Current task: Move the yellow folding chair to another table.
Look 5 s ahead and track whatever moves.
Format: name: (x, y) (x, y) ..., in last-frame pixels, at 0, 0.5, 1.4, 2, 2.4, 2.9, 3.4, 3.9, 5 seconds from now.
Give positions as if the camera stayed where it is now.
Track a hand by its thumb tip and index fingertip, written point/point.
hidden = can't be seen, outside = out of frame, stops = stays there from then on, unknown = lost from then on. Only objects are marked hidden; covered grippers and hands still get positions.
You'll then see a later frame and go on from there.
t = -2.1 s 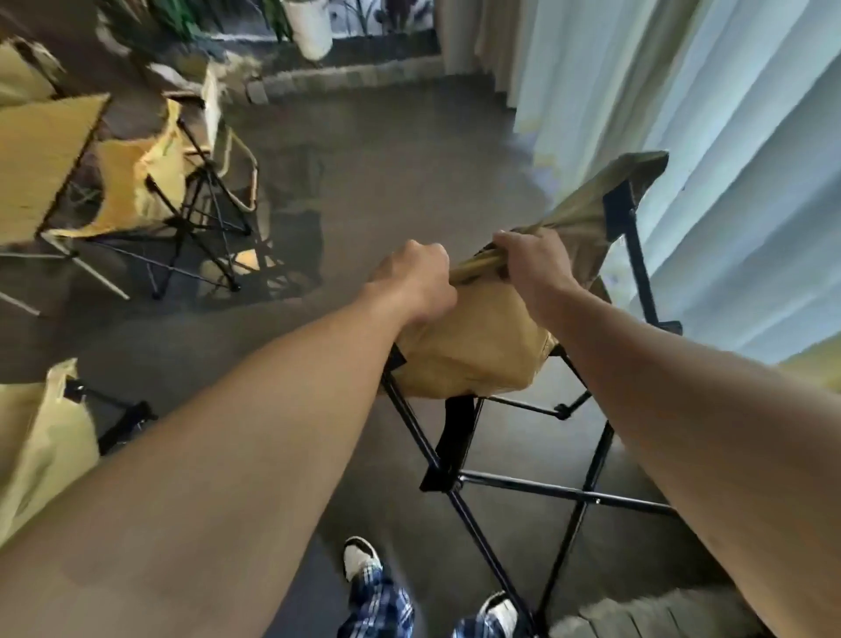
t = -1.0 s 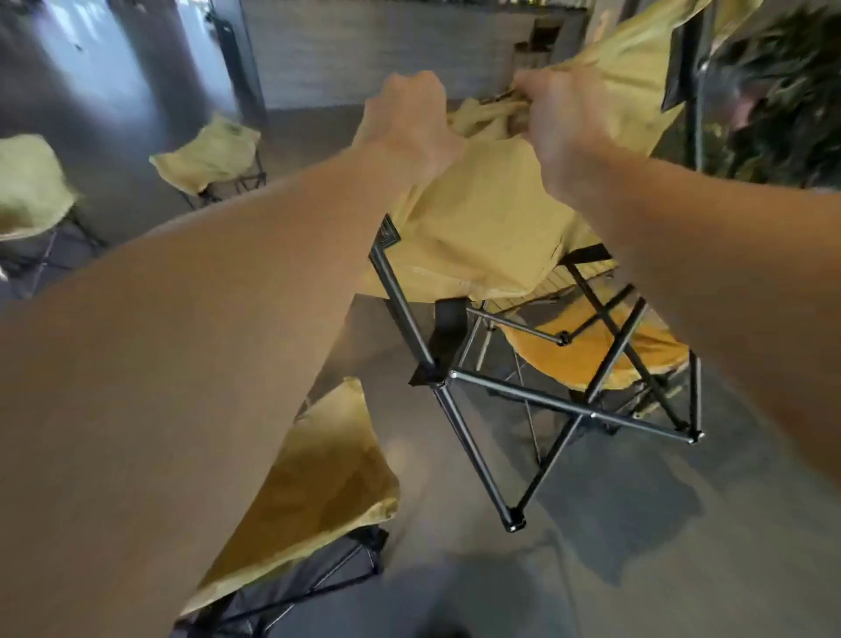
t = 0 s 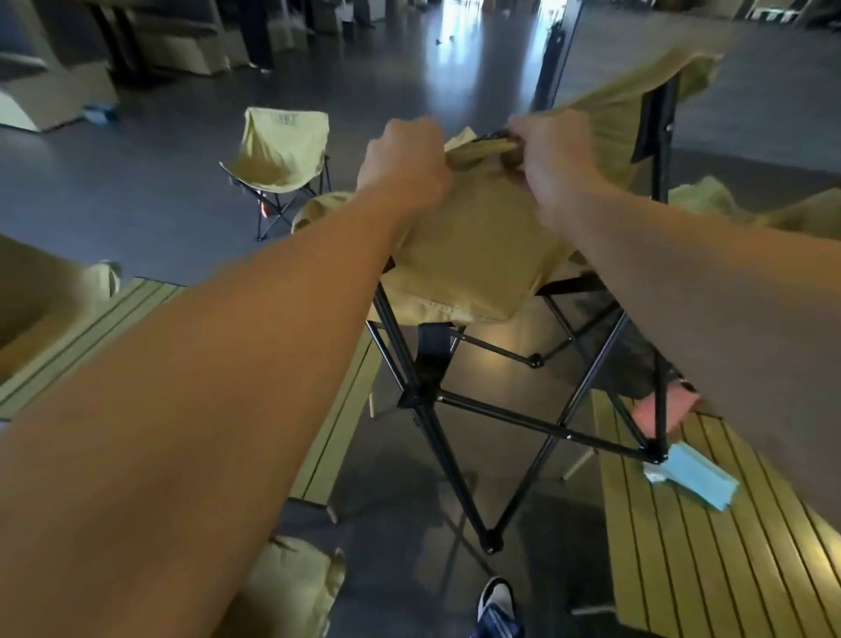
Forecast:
yellow folding chair: (493, 263) (532, 165) (416, 135) (371, 161) (348, 187) (352, 199) (379, 218) (373, 220) (362, 207)
left hand: (426, 161)/(423, 162) (476, 107)/(467, 103) (387, 125)/(387, 128) (366, 171)/(364, 174) (356, 184)/(358, 186) (366, 191)/(367, 195) (408, 214)/(405, 220) (415, 219)/(421, 225) (391, 205)/(395, 211)
right hand: (506, 131)/(510, 144) (518, 73)/(521, 83) (394, 100)/(394, 96) (351, 143)/(342, 144) (332, 168)/(322, 174) (334, 188)/(329, 195) (359, 199)/(353, 203) (345, 202)/(329, 206) (332, 195)/(330, 200)

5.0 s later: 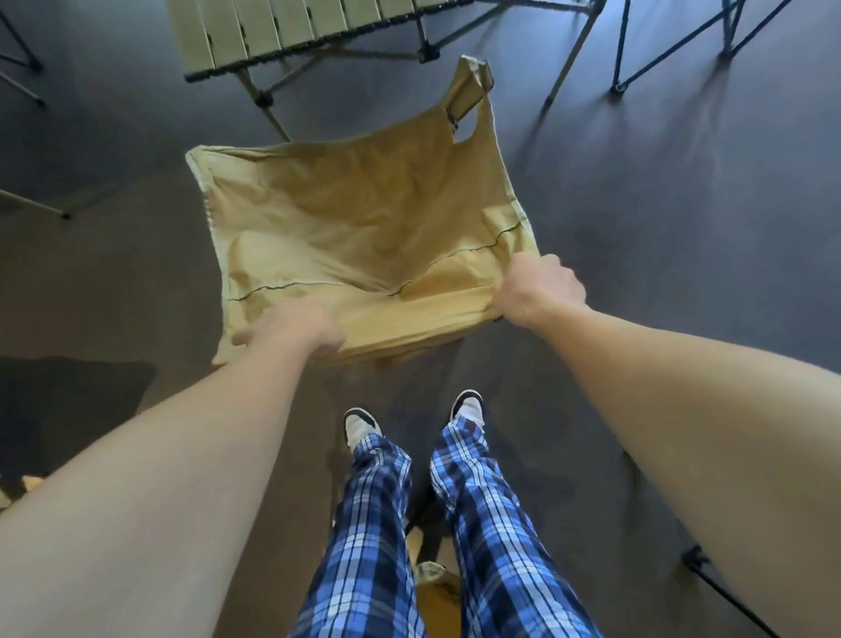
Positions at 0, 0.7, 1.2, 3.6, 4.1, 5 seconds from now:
yellow folding chair: (368, 243) (593, 207) stops
yellow folding chair: outside outside outside hidden (785, 146) outside
left hand: (321, 340)/(308, 337) outside outside unknown
right hand: (514, 282)/(519, 282) outside outside unknown

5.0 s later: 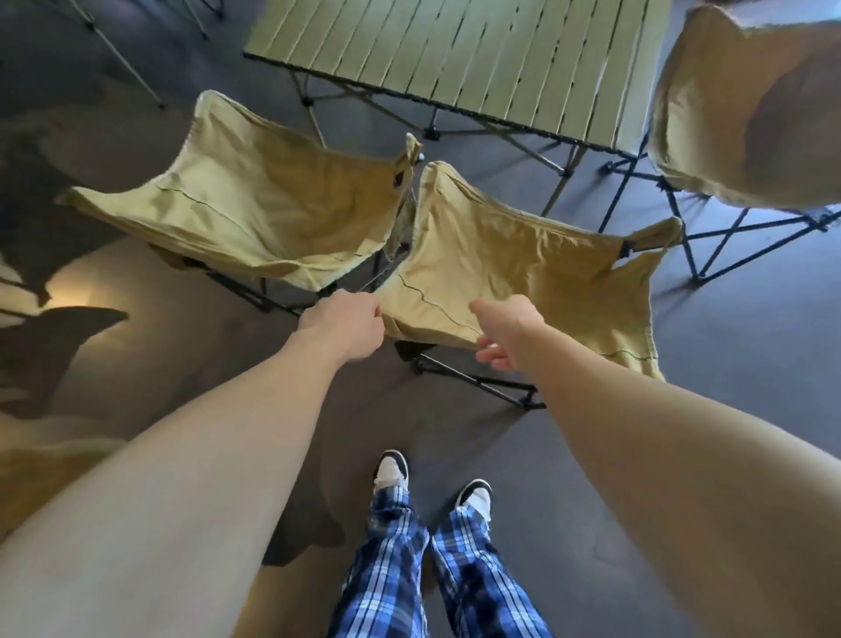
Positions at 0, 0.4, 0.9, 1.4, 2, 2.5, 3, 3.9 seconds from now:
left hand: (373, 312)/(377, 316) (31, 374)/(62, 373) outside outside outside outside outside outside
right hand: (476, 311)/(480, 332) (124, 276)/(149, 288) outside outside outside outside outside outside

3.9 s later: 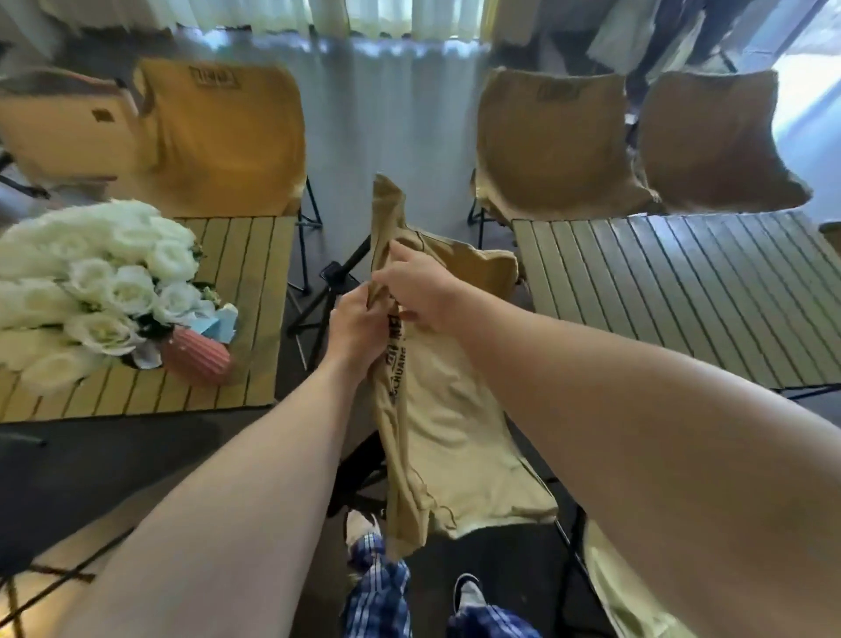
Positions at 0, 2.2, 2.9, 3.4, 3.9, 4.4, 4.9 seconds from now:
yellow folding chair: (447, 408) (425, 313) (426, 316) (443, 351) stops
left hand: (385, 288)/(402, 293) (351, 344)/(356, 348) (330, 342)/(336, 342) (331, 325)/(334, 335) (139, 377)/(157, 380) outside unknown
right hand: (382, 278)/(388, 248) (352, 366)/(351, 367) (345, 364)/(345, 368) (329, 349)/(330, 353) (166, 387)/(171, 396) outside unknown

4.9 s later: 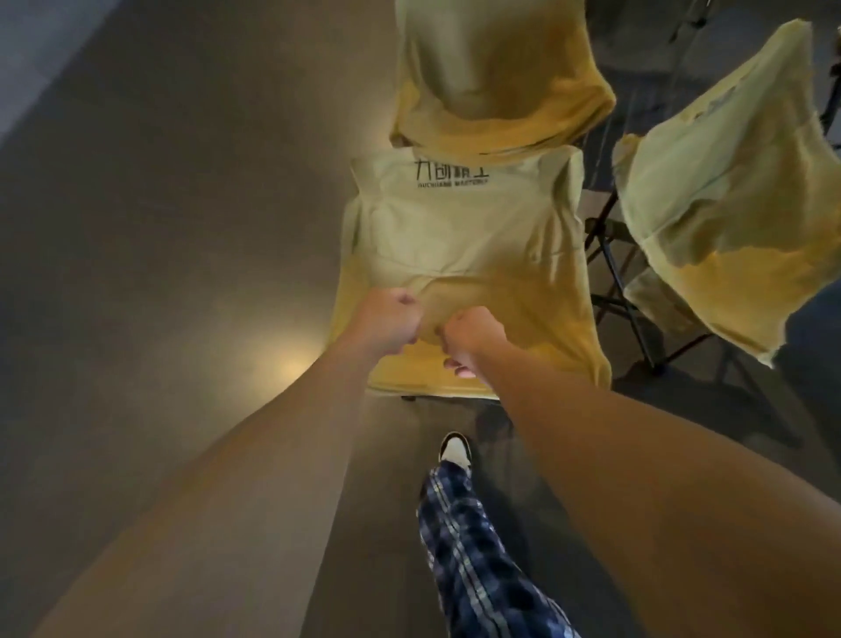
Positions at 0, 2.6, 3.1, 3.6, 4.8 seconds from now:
yellow folding chair: (467, 270) hidden (799, 567) outside outside

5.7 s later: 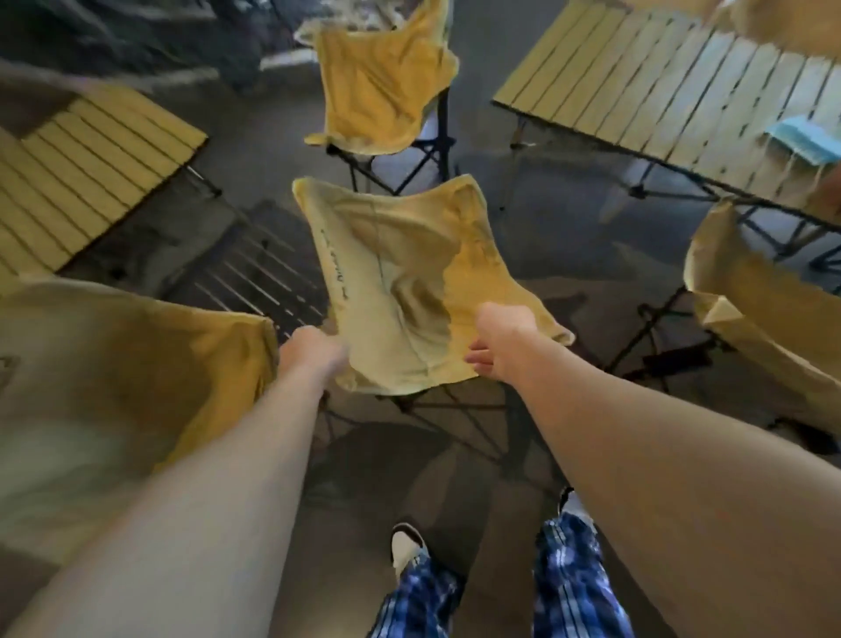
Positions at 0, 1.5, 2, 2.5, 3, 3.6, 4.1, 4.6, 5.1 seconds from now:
yellow folding chair: (414, 289) (492, 289) (519, 267) (528, 256) (536, 247) (527, 244) stops
yellow folding chair: (381, 82) (381, 82) (381, 82) (381, 82) (381, 82) (381, 82) (381, 82) (360, 72) (348, 72)
left hand: (338, 334)/(321, 347) (411, 275)/(388, 252) (414, 243)/(418, 246) (426, 223)/(418, 226) (421, 184)/(422, 193) (336, 45)/(338, 53) (381, 26)/(385, 35) (408, 42)/(400, 62) (361, 60)/(375, 64)
right hand: (484, 323)/(473, 336) (538, 354)/(526, 350) (592, 326)/(590, 327) (592, 310)/(591, 317) (561, 266)/(551, 269) (411, 56)/(417, 73) (421, 44)/(439, 57) (388, 70)/(391, 86) (390, 20)/(398, 12)

